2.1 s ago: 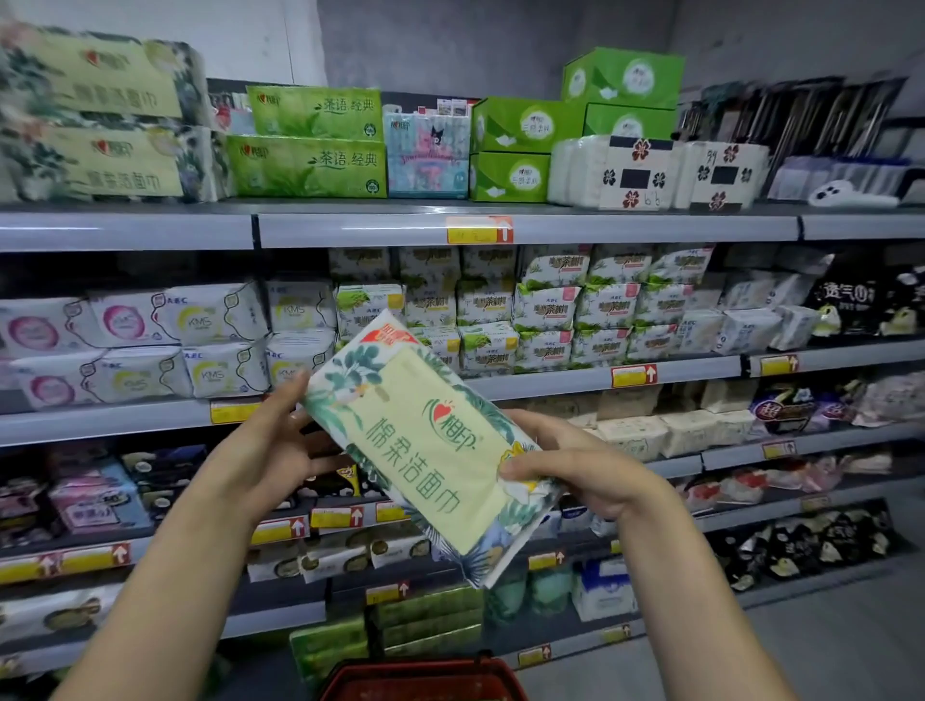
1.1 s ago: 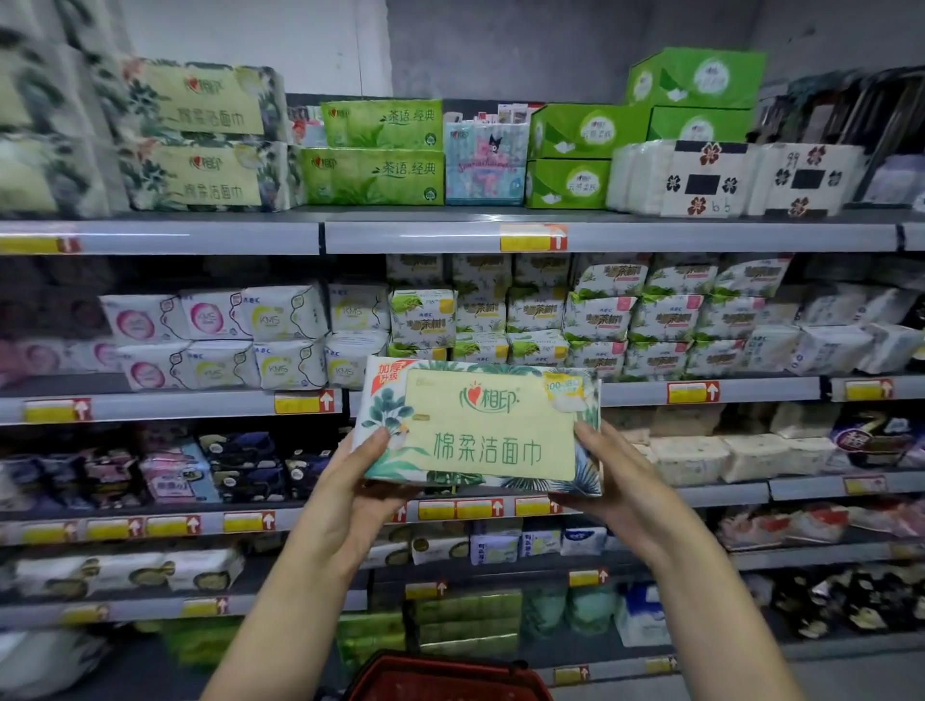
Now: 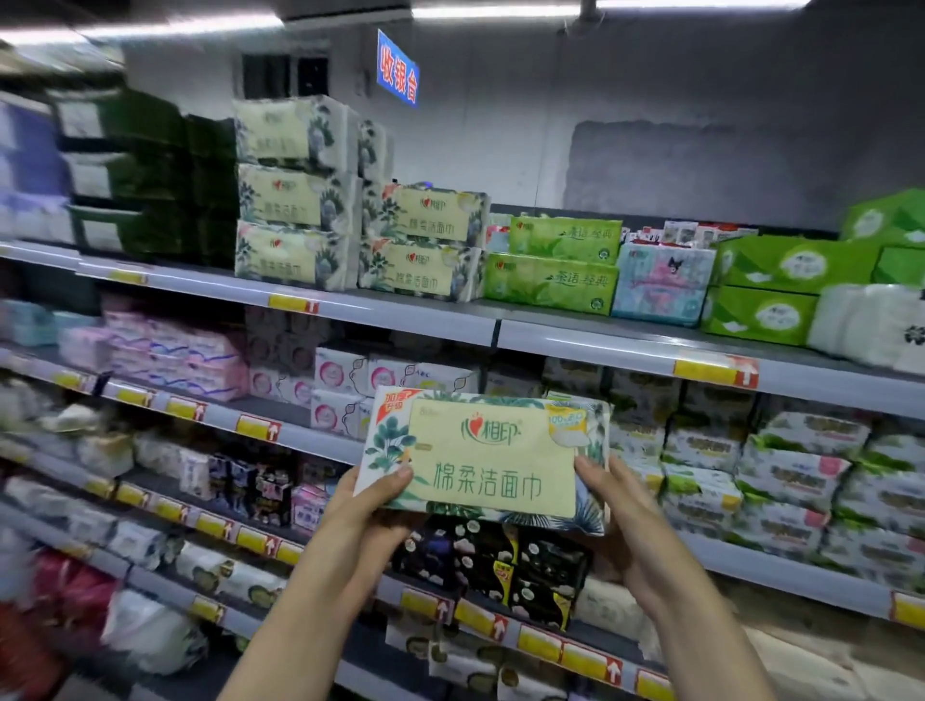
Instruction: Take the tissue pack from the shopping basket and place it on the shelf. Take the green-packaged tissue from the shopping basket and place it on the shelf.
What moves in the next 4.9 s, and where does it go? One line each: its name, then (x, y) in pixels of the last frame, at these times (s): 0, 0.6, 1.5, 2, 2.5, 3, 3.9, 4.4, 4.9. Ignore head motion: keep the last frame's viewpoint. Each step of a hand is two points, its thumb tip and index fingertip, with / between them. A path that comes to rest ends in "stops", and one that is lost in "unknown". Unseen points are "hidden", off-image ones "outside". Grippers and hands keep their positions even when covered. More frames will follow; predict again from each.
floral cream and white tissue pack: (484, 457) (408, 325) (397, 259) (399, 270) stops
left hand: (407, 478)/(410, 450) (345, 335)/(347, 324) (351, 259)/(347, 248) (356, 268)/(338, 257) (356, 271)/(337, 272) (357, 261)/(351, 253) (442, 372)/(461, 397) (485, 462)/(505, 476) (462, 474)/(476, 479)
right hand: (580, 462)/(592, 434) (437, 332)/(474, 308) (426, 269)/(453, 255) (426, 281)/(453, 261) (423, 283)/(453, 266) (445, 265)/(464, 255) (707, 412)/(679, 418) (782, 530)/(752, 529) (720, 545)/(684, 553)

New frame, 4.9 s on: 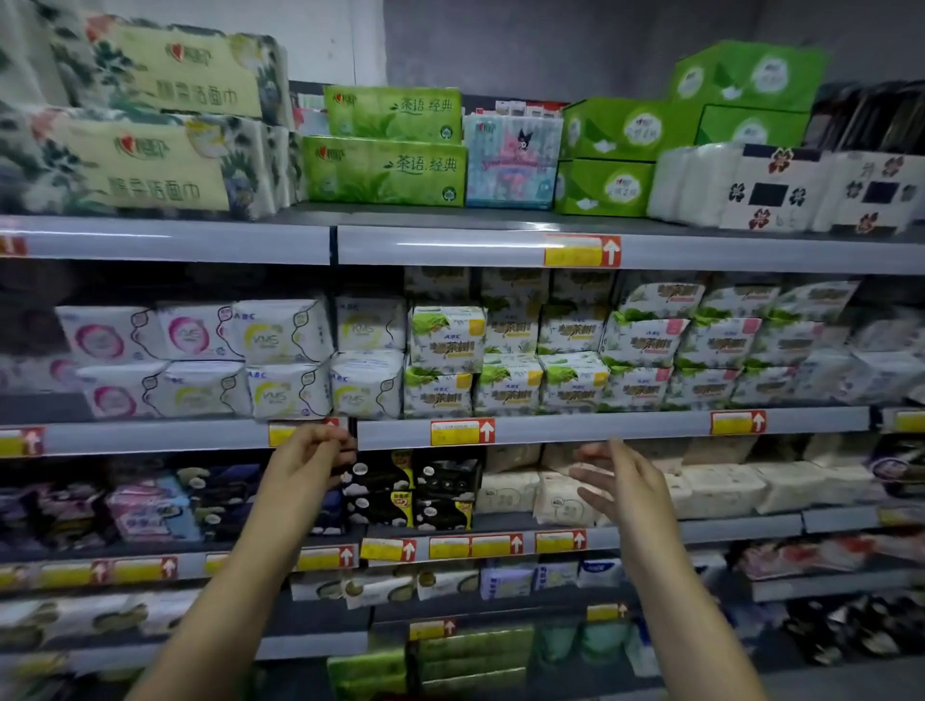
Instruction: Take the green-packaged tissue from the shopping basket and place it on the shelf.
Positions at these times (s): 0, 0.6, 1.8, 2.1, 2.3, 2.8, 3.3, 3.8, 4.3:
left hand: (330, 438)/(349, 440) (325, 590)/(338, 597) outside outside outside outside outside outside outside
right hand: (611, 435)/(581, 453) (556, 574)/(537, 581) outside outside outside outside outside outside outside

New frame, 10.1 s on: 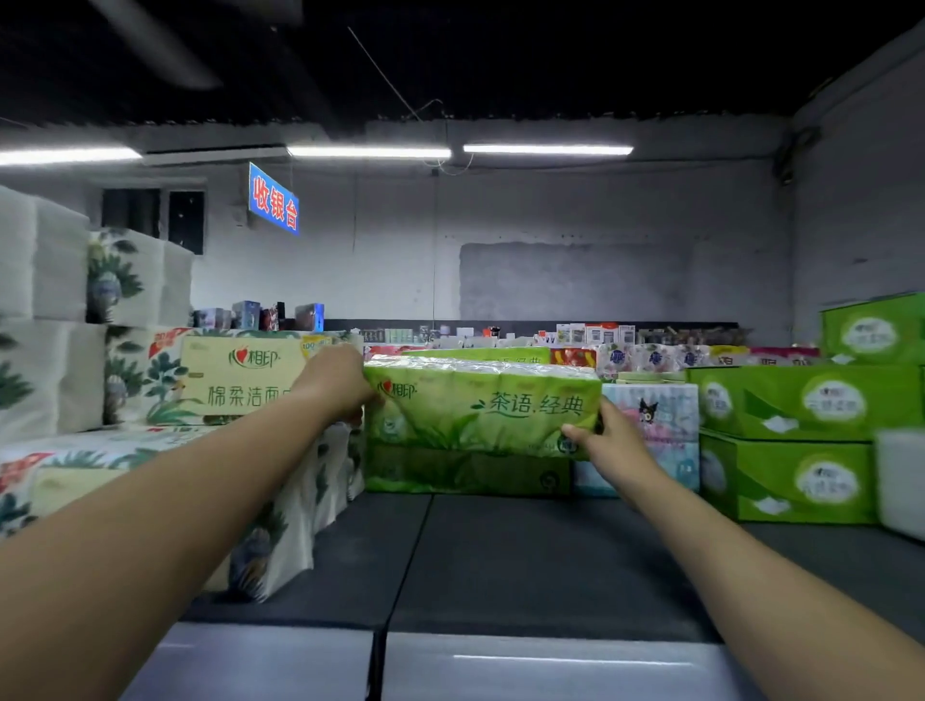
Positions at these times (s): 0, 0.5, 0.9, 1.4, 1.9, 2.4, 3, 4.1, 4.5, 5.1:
long green tissue pack: (481, 408) (462, 459) (463, 463) stops
left hand: (379, 394)/(362, 403) (367, 406)/(364, 411) (367, 418)/(375, 422) (389, 392)/(392, 391) (387, 355)/(384, 367) (354, 315)/(346, 356) (374, 487)/(394, 511) outside unknown
right hand: (561, 423)/(564, 400) (546, 468)/(554, 449) (544, 476)/(557, 453) (550, 452)/(576, 428) (594, 401)/(597, 399) (623, 388)/(616, 386) (781, 613)/(777, 601) outside unknown

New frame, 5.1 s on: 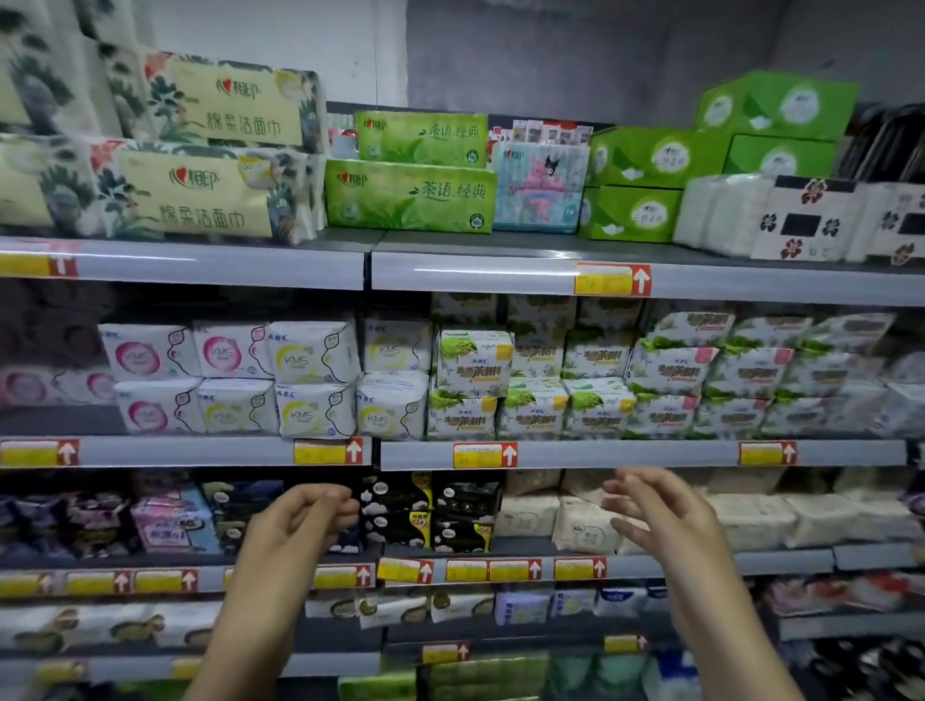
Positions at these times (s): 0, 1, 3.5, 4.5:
left hand: (334, 488)/(356, 491) (393, 676)/(410, 681) outside outside
right hand: (625, 474)/(610, 473) outside outside outside

